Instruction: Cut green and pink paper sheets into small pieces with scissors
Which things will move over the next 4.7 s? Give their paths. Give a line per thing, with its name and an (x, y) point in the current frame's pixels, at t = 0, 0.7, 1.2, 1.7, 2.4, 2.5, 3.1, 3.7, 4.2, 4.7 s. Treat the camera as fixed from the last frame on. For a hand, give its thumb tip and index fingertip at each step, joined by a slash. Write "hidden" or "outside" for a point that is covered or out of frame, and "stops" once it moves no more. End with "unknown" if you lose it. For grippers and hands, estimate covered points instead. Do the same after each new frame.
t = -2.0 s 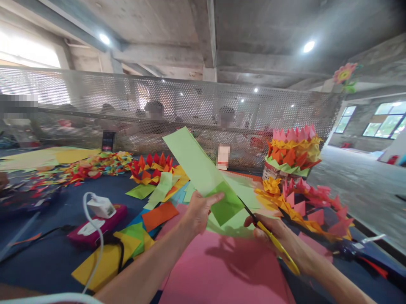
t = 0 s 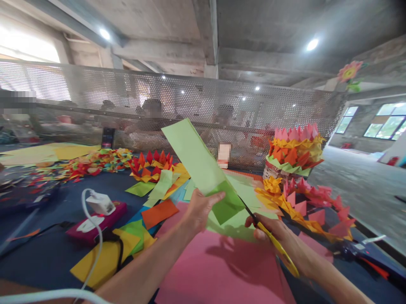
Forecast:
long pale green paper strip: (199, 163) (200, 164) (201, 164) (201, 165) (202, 167) (202, 167) (208, 170) (208, 172) (213, 173) (214, 174)
small bright green paper rectangle: (226, 203) (227, 203) (227, 203) (226, 203) (227, 204) (228, 204) (232, 209) (232, 210) (236, 215) (237, 217)
left hand: (228, 193)/(227, 186) (227, 193)/(227, 186) (228, 194)/(226, 187) (228, 194)/(226, 187) (228, 194)/(227, 187) (228, 194)/(227, 187) (233, 199)/(232, 192) (234, 199)/(231, 191) (239, 204)/(238, 197) (241, 206)/(240, 199)
right hand: (254, 229)/(249, 230) (253, 229)/(250, 232) (255, 229)/(256, 240) (256, 226)/(254, 238) (252, 232)/(253, 236) (252, 233)/(253, 235) (254, 232)/(255, 240) stops

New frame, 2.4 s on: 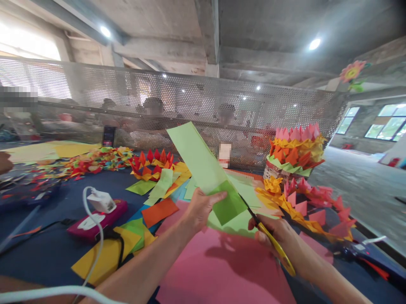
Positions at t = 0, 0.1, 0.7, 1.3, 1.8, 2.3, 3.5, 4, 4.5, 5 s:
long pale green paper strip: (203, 166) (203, 166) (209, 169) (209, 171) (214, 172) (216, 173) (219, 178) (219, 177) (219, 178) (220, 180)
small bright green paper rectangle: (228, 203) (229, 203) (233, 208) (233, 209) (237, 214) (238, 217) (242, 223) stops
yellow-handled scissors: (265, 231) (265, 231) (266, 231) (265, 231) (266, 232) (267, 233) (270, 234) stops
left hand: (229, 194)/(228, 186) (229, 193)/(228, 187) (234, 198)/(233, 191) (235, 199)/(232, 191) (240, 203)/(239, 196) (242, 205)/(240, 198) (248, 212)/(244, 201) (248, 212)/(244, 202) (249, 214)/(245, 205) (248, 214)/(245, 205)
right hand: (253, 232)/(253, 235) (253, 232)/(254, 234) (255, 231)/(256, 239) (252, 234)/(256, 237) (252, 235)/(259, 238) (253, 235)/(258, 239) (261, 232)/(261, 240) (258, 229)/(265, 244) (263, 230)/(263, 245) (264, 226)/(262, 242)

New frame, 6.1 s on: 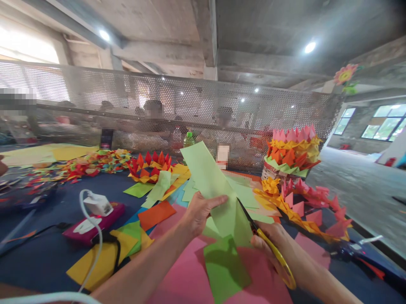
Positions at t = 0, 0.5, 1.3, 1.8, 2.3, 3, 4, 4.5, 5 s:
long pale green paper strip: (216, 187) (217, 187) (244, 196) (244, 202) (249, 202) (237, 194) hidden (233, 211) (233, 209)
small bright green paper rectangle: (226, 269) (226, 269) outside (177, 241) (144, 233) stops
yellow-handled scissors: (262, 236) (268, 232) (276, 227) (275, 228) (282, 230) (284, 239) (266, 233) stops
left hand: (229, 198)/(226, 192) (229, 198)/(228, 192) outside/(233, 284) (179, 219)/(184, 220) (226, 209)/(222, 230) (228, 183)/(230, 183) unknown

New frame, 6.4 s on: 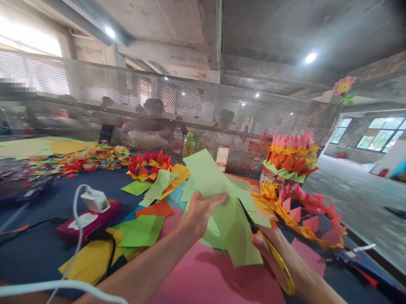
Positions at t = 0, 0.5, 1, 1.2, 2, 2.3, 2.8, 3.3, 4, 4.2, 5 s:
long pale green paper strip: (224, 204) (224, 205) (225, 209) (227, 213) (231, 216) (231, 215) (229, 215) (233, 219) stops
left hand: (230, 196)/(227, 191) (228, 194)/(226, 188) (231, 199)/(229, 193) (233, 203)/(232, 197) (236, 205)/(235, 199) (237, 204)/(235, 199) (237, 205)/(236, 199) (240, 207)/(237, 199) (241, 209)/(239, 202) (241, 209)/(240, 202) (231, 199)/(228, 193)
right hand: (255, 234)/(255, 247) (248, 235)/(259, 252) (249, 240)/(255, 253) (254, 241)/(250, 249) (254, 235)/(254, 249) (252, 232)/(264, 255) (252, 234)/(258, 253) (256, 235)/(254, 247) (255, 233)/(264, 256) (253, 232)/(264, 257) (251, 239)/(255, 252)

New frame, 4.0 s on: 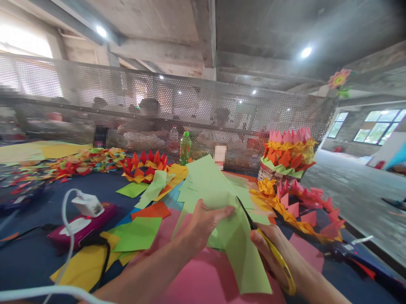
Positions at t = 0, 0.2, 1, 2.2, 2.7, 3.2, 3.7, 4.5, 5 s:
long pale green paper strip: (231, 220) (231, 220) (228, 220) (235, 229) (237, 232) (236, 236) (238, 237) (240, 240) (240, 240)
left hand: (237, 207)/(236, 200) (237, 208)/(236, 201) (227, 197)/(224, 192) (233, 204)/(231, 198) (233, 204)/(231, 199) (236, 208)/(235, 202) (240, 210)/(237, 204) (241, 212)/(238, 206) (243, 215)/(240, 208)
right hand: (252, 232)/(262, 254) (250, 231)/(261, 255) (247, 238)/(253, 251) (251, 234)/(255, 248) (248, 232)/(263, 251) (248, 235)/(258, 250) stops

